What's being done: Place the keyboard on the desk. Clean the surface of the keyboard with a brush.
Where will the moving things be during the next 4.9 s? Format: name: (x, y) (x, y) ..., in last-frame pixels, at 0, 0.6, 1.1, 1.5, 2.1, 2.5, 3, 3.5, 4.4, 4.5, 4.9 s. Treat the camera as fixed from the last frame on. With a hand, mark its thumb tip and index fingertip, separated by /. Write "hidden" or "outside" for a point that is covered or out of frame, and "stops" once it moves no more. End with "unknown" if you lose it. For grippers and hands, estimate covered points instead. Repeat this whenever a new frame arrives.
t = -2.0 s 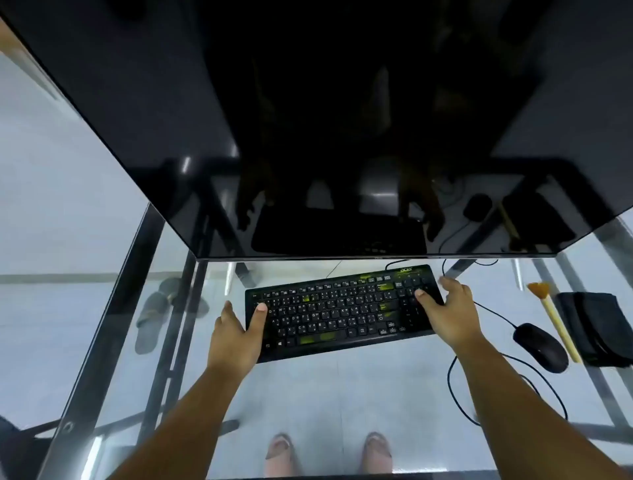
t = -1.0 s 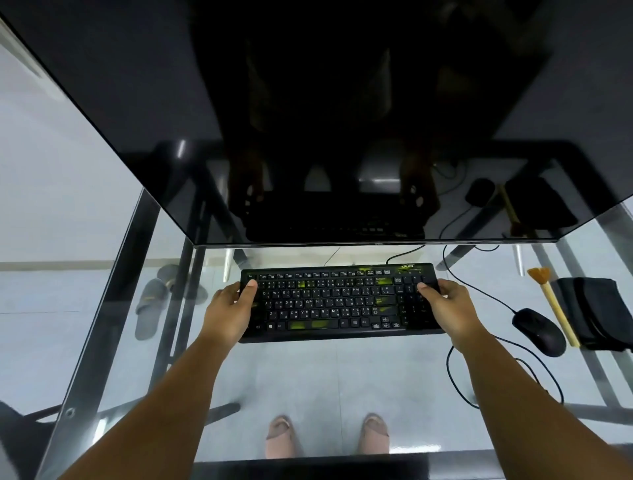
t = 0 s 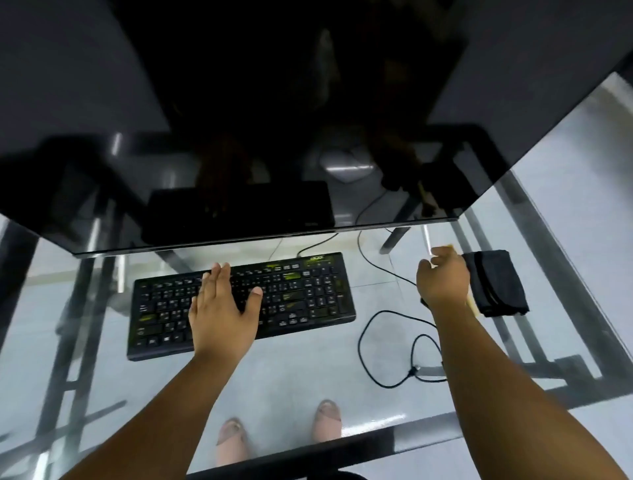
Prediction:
yellow-handled brush: (468, 292) (456, 259) (314, 255) (177, 270) (130, 265) (140, 267) (176, 265) (178, 274) (213, 272) (236, 269) (261, 258)
left hand: (255, 288)/(222, 263) (298, 282)/(267, 259) (200, 296)/(171, 274) (126, 313)/(101, 287) (122, 333)/(115, 302) (123, 341)/(113, 305) (126, 342)/(114, 306) (127, 342)/(114, 305) (174, 346)/(169, 302) (181, 347)/(176, 305) (188, 346)/(179, 306)
right hand: (427, 261)/(431, 252) (457, 263)/(455, 261) (325, 269)/(322, 260) (207, 280)/(205, 270) (168, 257)/(161, 254) (178, 262)/(170, 260) (206, 254)/(205, 253) (211, 262)/(207, 262) (242, 266)/(236, 263) (261, 262)/(258, 256) (283, 252)/(278, 247)

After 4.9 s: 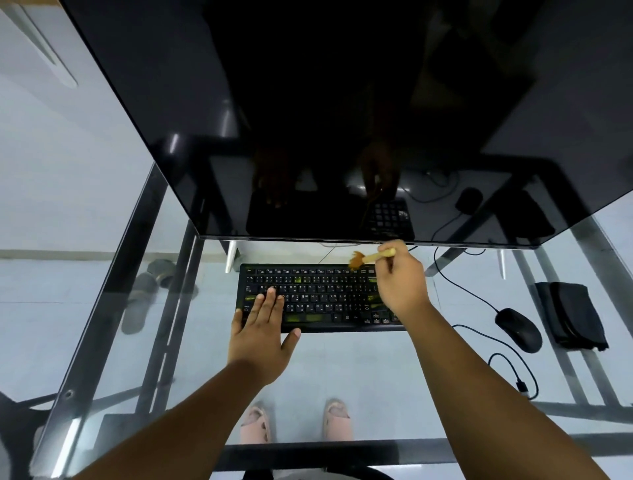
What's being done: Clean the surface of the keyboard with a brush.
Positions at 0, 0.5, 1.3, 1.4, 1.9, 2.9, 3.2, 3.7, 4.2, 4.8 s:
yellow-handled brush: (372, 257) (379, 270) (432, 266) (428, 274) (447, 261) (423, 283) (427, 284) (423, 262) (290, 274) (277, 275)
left hand: (294, 326)/(279, 292) (317, 326)/(295, 292) (366, 326)/(345, 286) (366, 324)/(343, 286) (363, 327)/(340, 290) (362, 327)/(339, 290) (359, 326)/(340, 290) (343, 322)/(322, 285) (269, 327)/(230, 282) (248, 352)/(218, 298)
right hand: (382, 256)/(378, 250) (395, 265)/(390, 264) (452, 261)/(445, 262) (447, 266)/(441, 267) (463, 261)/(459, 260) (437, 278)/(434, 277) (439, 279)/(437, 277) (438, 266)/(433, 263) (303, 272)/(298, 270) (282, 273)/(281, 271)

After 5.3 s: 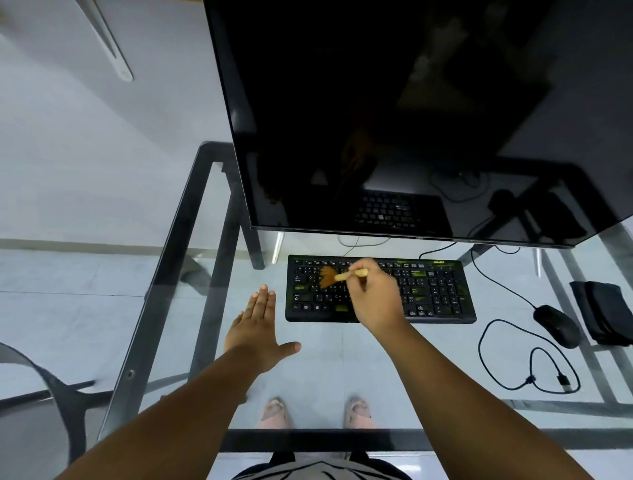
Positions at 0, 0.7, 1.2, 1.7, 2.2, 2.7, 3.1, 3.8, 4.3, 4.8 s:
yellow-handled brush: (343, 276) (372, 279) (385, 275) (401, 270) (427, 278) (425, 283) (461, 275) (481, 281) (487, 277) (498, 285)
left hand: (300, 338)/(271, 286) (302, 330)/(268, 284) (343, 313)/(316, 267) (351, 312)/(326, 272) (363, 312)/(333, 272) (379, 317)/(353, 275) (384, 317)/(360, 276) (404, 318)/(382, 277) (411, 317)/(384, 278) (413, 317)/(384, 279)
right hand: (352, 273)/(348, 272) (381, 275)/(377, 275) (395, 273)/(393, 271) (413, 271)/(409, 268) (438, 276)/(434, 274) (438, 282)/(435, 279) (476, 267)/(473, 273) (492, 269)/(492, 279) (500, 276)/(498, 277) (509, 283)/(506, 285)

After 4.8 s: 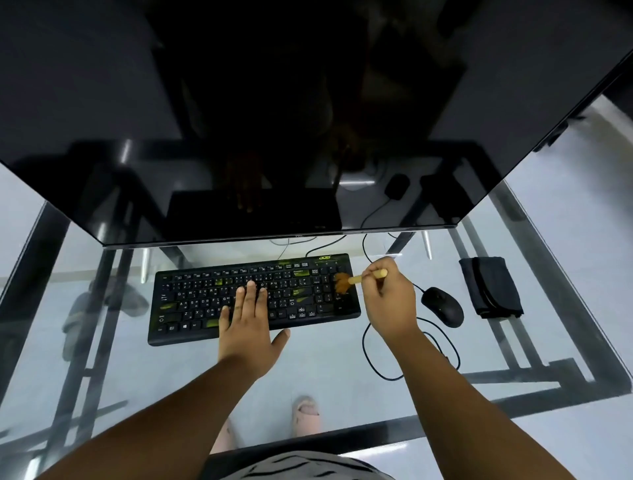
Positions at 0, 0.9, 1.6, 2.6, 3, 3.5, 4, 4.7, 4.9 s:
yellow-handled brush: (360, 278) (342, 271) (211, 299) (212, 296) (216, 295) (223, 303) (240, 301) (275, 287) (275, 301)
left hand: (288, 321)/(259, 285) (267, 324)/(237, 285) (191, 357)/(141, 305) (180, 370)/(132, 313) (180, 368)/(133, 312) (200, 342)/(174, 295) (214, 341)/(186, 294) (225, 336)/(191, 291) (231, 336)/(199, 290)
right hand: (370, 275)/(367, 277) (354, 273)/(352, 271) (215, 295)/(215, 293) (215, 297)/(216, 295) (224, 295)/(222, 291) (233, 300)/(230, 298) (247, 298)/(247, 295) (283, 286)/(279, 284) (282, 299)/(280, 298)

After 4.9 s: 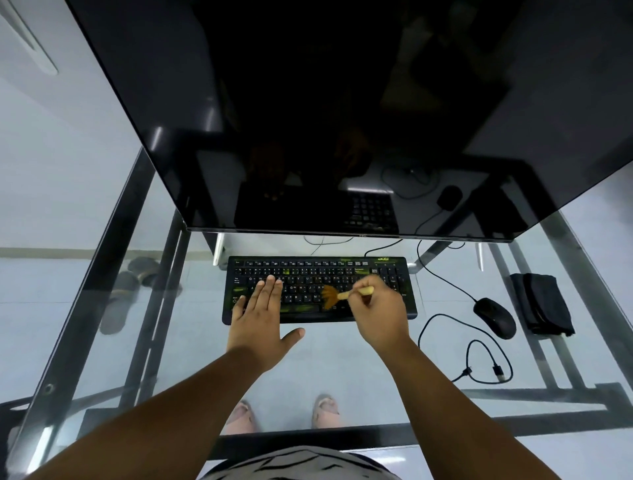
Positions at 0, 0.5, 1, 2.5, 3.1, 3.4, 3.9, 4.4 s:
yellow-handled brush: (348, 294) (375, 296) (392, 297) (437, 304) (342, 284) (258, 314) (263, 309) (276, 305)
left hand: (303, 322)/(274, 276) (315, 321)/(288, 275) (327, 320)/(300, 275) (359, 319)/(332, 274) (283, 317)/(248, 272) (244, 342)/(204, 288) (235, 352)/(202, 297) (234, 353)/(202, 297)
right hand: (354, 293)/(353, 291) (381, 294)/(381, 293) (401, 295)/(398, 294) (449, 300)/(448, 301) (349, 283)/(353, 282) (264, 312)/(265, 312) (266, 304)/(270, 307) (282, 303)/(282, 306)

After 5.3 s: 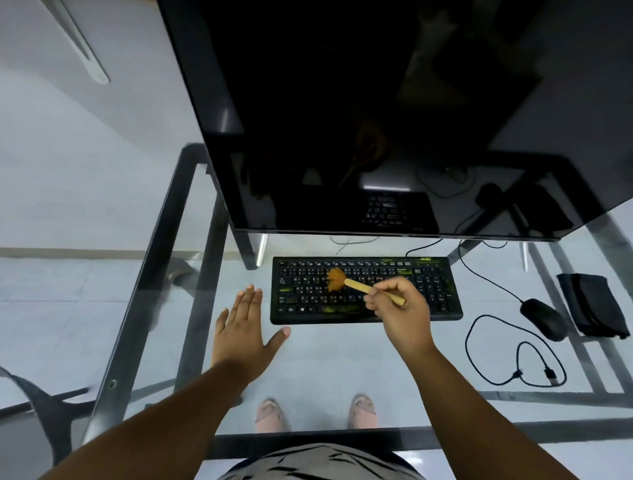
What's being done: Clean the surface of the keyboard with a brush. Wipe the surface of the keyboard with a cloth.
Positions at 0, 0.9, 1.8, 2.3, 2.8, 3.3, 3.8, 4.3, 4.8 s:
yellow-handled brush: (365, 288) (566, 288) (556, 295) stops
dark folded cloth: (592, 305) (592, 305) (584, 304) (569, 280) (412, 290) (338, 288) (328, 283) (306, 268) (289, 263)
left hand: (287, 323)/(256, 286) (497, 307)/(477, 269) (504, 304)/(486, 269) (487, 296)/(471, 261) (370, 295)/(350, 259) (300, 324)/(262, 271) (292, 327)/(270, 280) (290, 329)/(257, 280) (281, 339)/(245, 279)
right hand: (375, 295)/(375, 293) (571, 303)/(570, 300) (571, 301)/(584, 281) (581, 284)/(582, 266) (421, 293)/(419, 276) (341, 290)/(342, 270) (335, 286)/(327, 270) (313, 276)/(306, 259) (296, 266)/(289, 251)

